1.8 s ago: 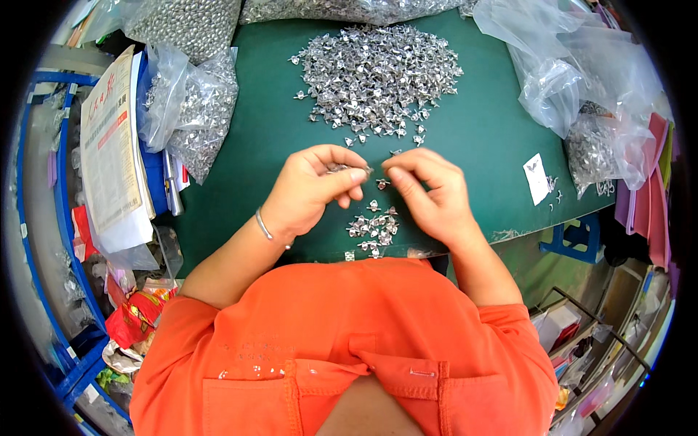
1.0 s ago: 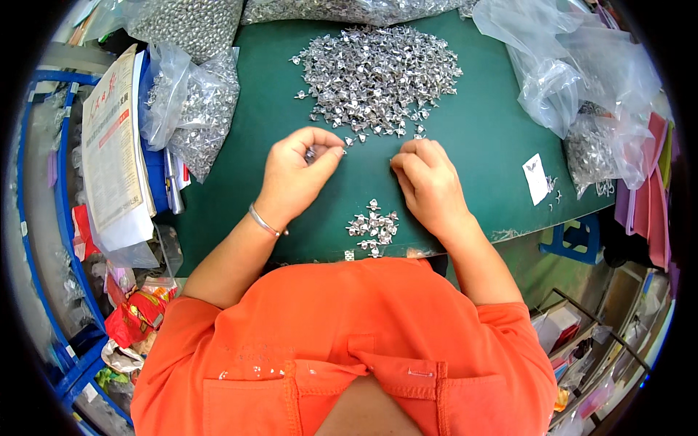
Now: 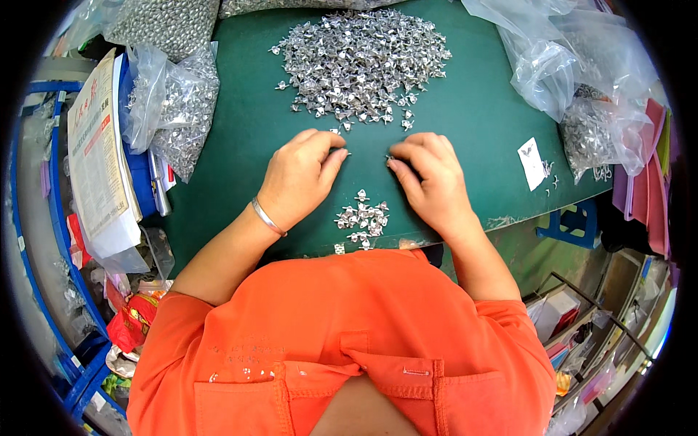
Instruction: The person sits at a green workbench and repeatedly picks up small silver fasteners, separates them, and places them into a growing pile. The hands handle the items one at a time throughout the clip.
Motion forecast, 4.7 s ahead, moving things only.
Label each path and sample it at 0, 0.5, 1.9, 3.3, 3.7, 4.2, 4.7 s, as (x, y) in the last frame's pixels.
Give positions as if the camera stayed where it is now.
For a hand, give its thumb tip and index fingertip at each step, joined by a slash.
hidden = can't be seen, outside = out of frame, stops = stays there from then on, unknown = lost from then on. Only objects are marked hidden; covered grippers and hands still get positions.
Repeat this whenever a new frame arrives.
small silver fastener: (388, 159) (346, 154) (379, 168) hidden hidden hidden hidden
left hand: (341, 151)/(339, 144) (335, 156)/(345, 164) (370, 168)/(371, 162) (355, 161)/(360, 154) (350, 153)/(354, 144) (374, 173)/(377, 166) (358, 158)/(368, 157)
right hand: (401, 159)/(400, 151) (362, 161)/(353, 149) (396, 158)/(388, 151) (388, 168)/(382, 160) (387, 169)/(385, 161) (398, 160)/(393, 153) (406, 144)/(387, 122)

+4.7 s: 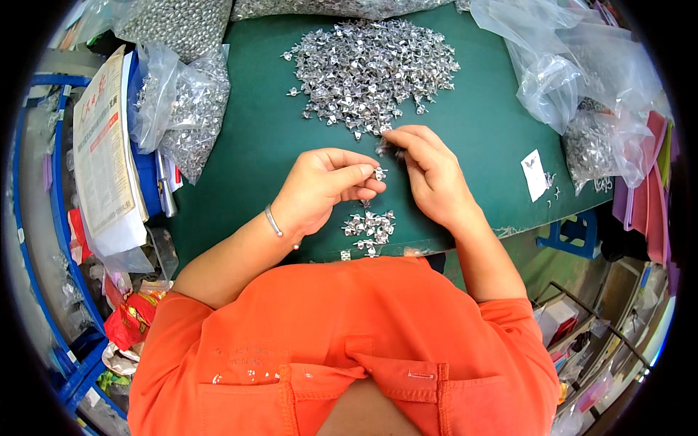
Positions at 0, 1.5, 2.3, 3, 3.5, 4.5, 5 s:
left hand: (366, 166)/(375, 166) (333, 150)/(343, 155) (346, 155)/(360, 169) (346, 151)/(361, 175) (324, 144)/(340, 161) (370, 214)/(371, 203) (315, 141)/(320, 146)
right hand: (413, 154)/(395, 131) (405, 183)/(402, 178) (402, 166)/(393, 159) (396, 155)/(375, 143) (407, 161)/(406, 151) (389, 191)/(387, 184) (379, 165)/(368, 159)

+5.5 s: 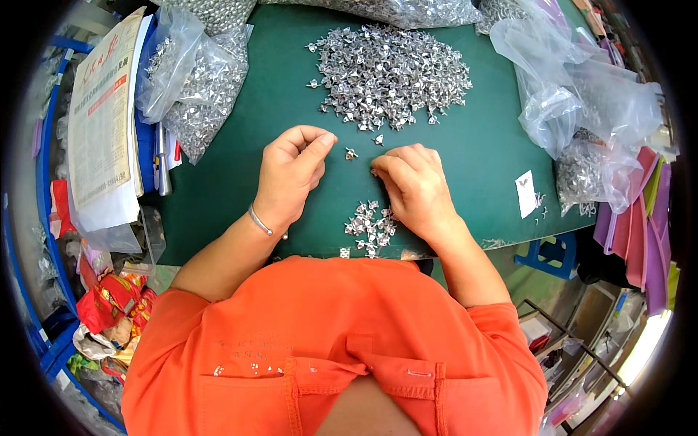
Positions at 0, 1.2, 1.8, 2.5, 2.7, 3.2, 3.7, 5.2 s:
small silver fastener: (374, 171) (379, 177) (378, 199) (376, 200) (376, 200) (376, 200) hidden hidden
right hand: (387, 174)/(380, 167) (425, 149)/(422, 142) (382, 188)/(380, 183) (419, 182)/(409, 172) (436, 167)/(431, 158) (410, 184)/(411, 175) (429, 170)/(424, 163) (423, 154)/(425, 147)

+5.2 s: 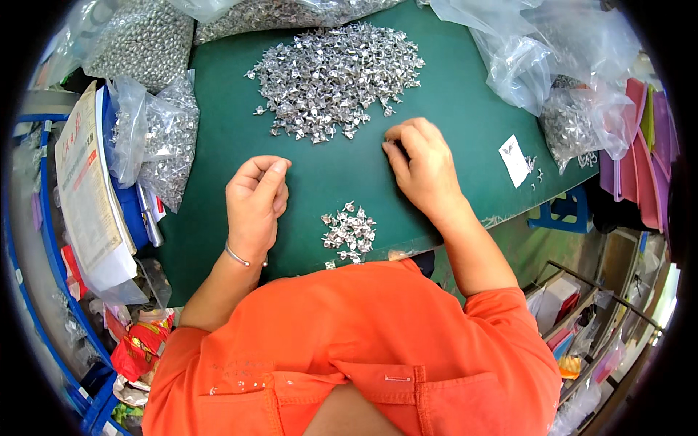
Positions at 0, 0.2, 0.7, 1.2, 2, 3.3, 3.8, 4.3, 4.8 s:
small silver fastener: hidden hidden hidden (371, 147) (361, 161) hidden hidden hidden hidden
small silver fastener: hidden hidden hidden hidden hidden (357, 180) (356, 199) stops
right hand: (390, 148)/(389, 142) (389, 161)/(383, 158) (369, 199)/(362, 192) (384, 143)/(380, 133) (369, 157)/(369, 153) (371, 187)/(370, 186) (382, 178)/(381, 174) (387, 170)/(384, 165) (356, 146)/(357, 138)

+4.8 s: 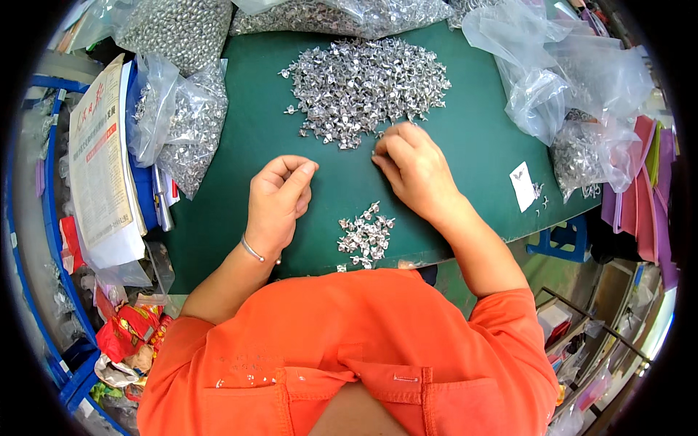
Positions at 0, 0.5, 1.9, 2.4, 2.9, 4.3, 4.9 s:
left hand: (310, 165)/(316, 170) (330, 180)/(341, 197) unknown
right hand: (378, 156)/(380, 149) (412, 146)/(402, 134) (402, 173)/(404, 167) (407, 178)/(407, 176) (405, 180)/(407, 174) (390, 165)/(370, 156) (412, 172)/(410, 166)

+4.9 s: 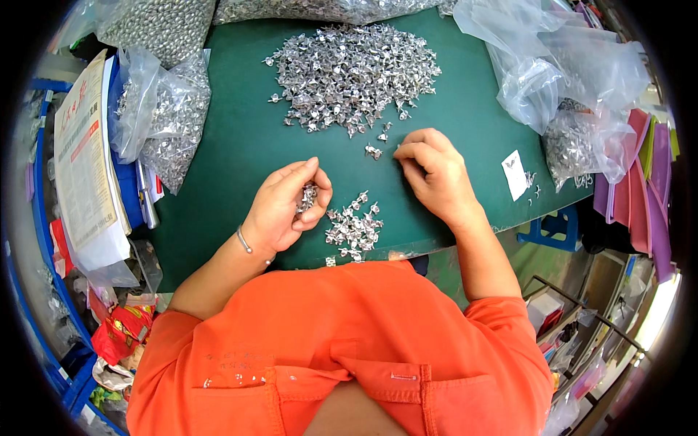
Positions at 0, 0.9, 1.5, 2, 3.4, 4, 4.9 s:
small silver fastener: hidden hidden hidden (413, 146) (389, 213) stops
small silver fastener: hidden hidden hidden hidden (387, 158) (377, 157) (372, 194)
right hand: (402, 161)/(400, 154) (412, 161)/(412, 152) (395, 144)/(395, 139) (420, 148)/(416, 139) (402, 151)/(400, 142) (381, 158)/(385, 149) (380, 185)/(377, 176)

